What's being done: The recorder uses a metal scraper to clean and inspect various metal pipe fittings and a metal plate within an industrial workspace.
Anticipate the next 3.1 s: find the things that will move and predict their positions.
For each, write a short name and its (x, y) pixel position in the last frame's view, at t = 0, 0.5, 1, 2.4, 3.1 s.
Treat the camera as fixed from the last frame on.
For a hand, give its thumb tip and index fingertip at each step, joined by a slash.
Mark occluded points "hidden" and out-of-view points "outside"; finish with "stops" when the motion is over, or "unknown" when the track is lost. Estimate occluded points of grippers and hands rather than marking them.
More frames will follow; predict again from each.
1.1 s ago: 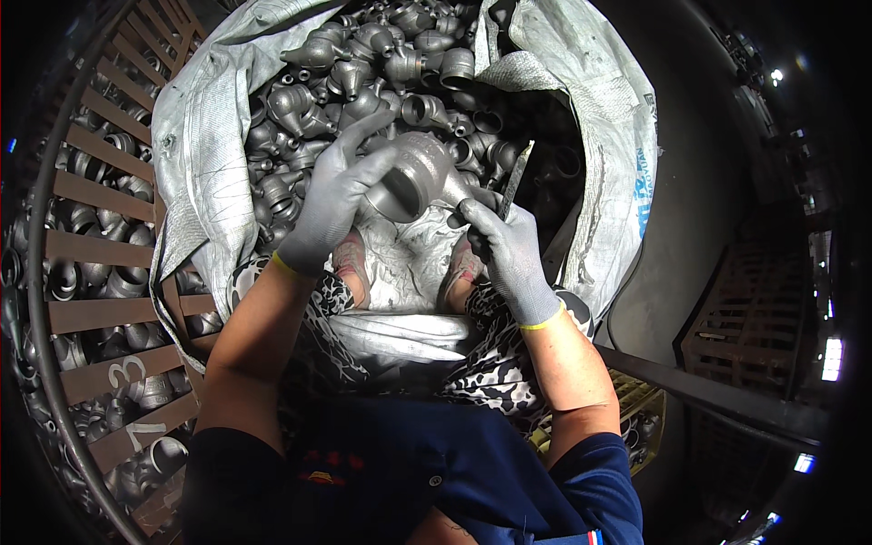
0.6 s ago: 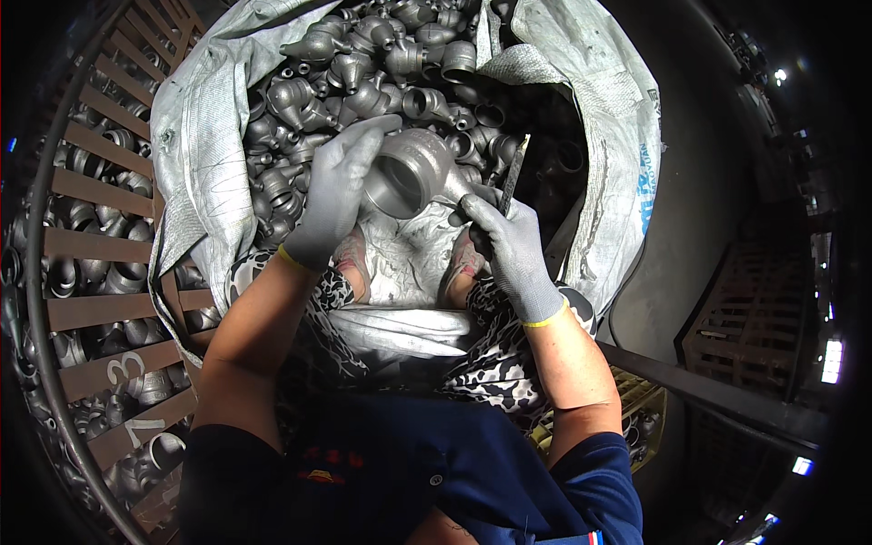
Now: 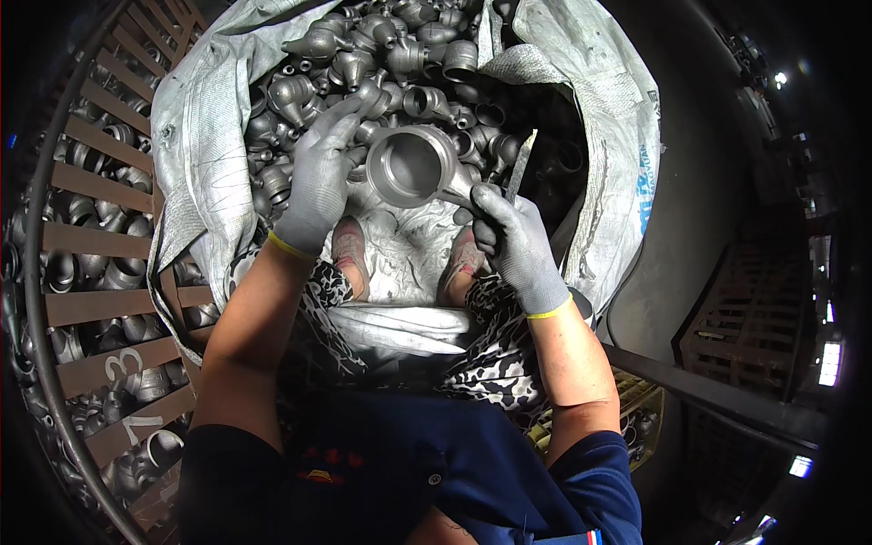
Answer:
gray metal pipe fitting: (413, 166) (426, 151) (427, 153) (441, 151) (424, 162)
flat metal scraper: (519, 169) (539, 164) (541, 160) (552, 163) (536, 164)
left hand: (350, 115)/(364, 96) (366, 130)/(381, 122) (369, 129)/(380, 135) (372, 133)/(392, 118) (364, 115)/(374, 139)
right hand: (480, 190)/(465, 205) (503, 176)/(484, 155) (503, 172)/(484, 195) (508, 172)/(490, 165) (497, 175)/(479, 179)

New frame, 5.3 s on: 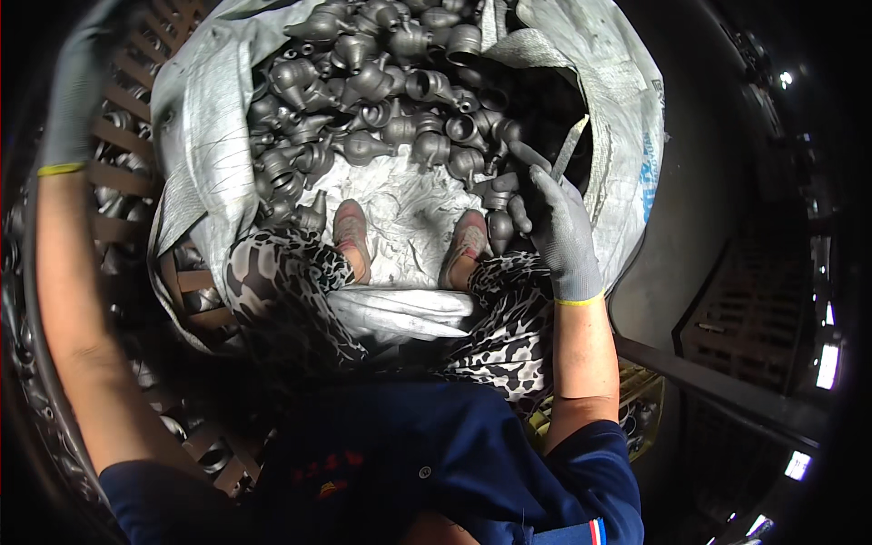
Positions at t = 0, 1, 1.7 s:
gray metal pipe fitting: (364, 147) (400, 111) (438, 164)
flat metal scraper: (565, 153) (548, 157) (549, 147)
right hand: (535, 168)/(512, 151) (509, 176)/(496, 164) (503, 158)/(490, 157)

